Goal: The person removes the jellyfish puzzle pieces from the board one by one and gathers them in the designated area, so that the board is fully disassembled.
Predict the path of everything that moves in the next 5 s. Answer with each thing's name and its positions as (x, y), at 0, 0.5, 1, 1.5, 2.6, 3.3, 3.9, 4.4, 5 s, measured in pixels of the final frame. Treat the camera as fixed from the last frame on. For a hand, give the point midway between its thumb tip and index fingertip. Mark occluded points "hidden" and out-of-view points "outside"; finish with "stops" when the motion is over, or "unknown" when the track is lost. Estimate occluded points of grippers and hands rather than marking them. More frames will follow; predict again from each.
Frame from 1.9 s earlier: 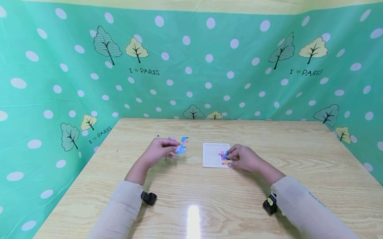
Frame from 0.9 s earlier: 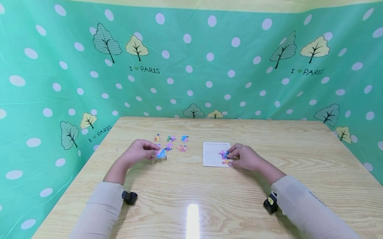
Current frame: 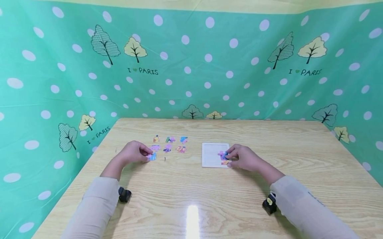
left hand: (147, 158) (147, 156) (154, 148) (164, 145) (194, 147) (209, 147) (216, 150) (218, 154) (219, 155)

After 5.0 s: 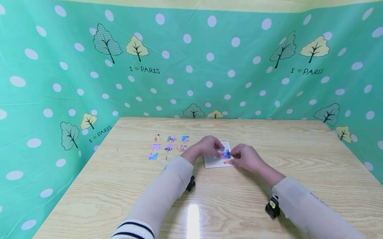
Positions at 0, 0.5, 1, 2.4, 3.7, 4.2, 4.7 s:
pink and dark blue puzzle piece: (226, 154) (226, 154) (226, 153) (219, 148) (199, 150) (188, 153) (175, 154)
left hand: (221, 154) (221, 155) (221, 153) (215, 148) (195, 150) (183, 153) (170, 154)

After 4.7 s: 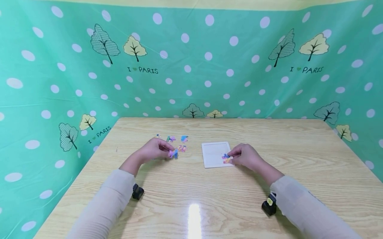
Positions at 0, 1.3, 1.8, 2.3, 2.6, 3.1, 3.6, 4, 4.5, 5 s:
pink and dark blue puzzle piece: (174, 154) (164, 158) stops
left hand: (169, 155) (161, 156) (172, 151) (187, 153) (194, 154) (204, 156) (214, 158) (220, 159) stops

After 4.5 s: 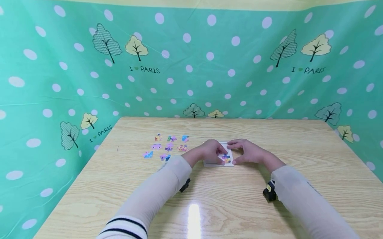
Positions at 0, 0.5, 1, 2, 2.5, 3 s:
orange, pink and blue puzzle piece: (226, 159) (227, 158) (221, 155) (197, 152) (185, 154) (180, 156)
left hand: (224, 159) (224, 158) (219, 154) (195, 150) (183, 151) (177, 155)

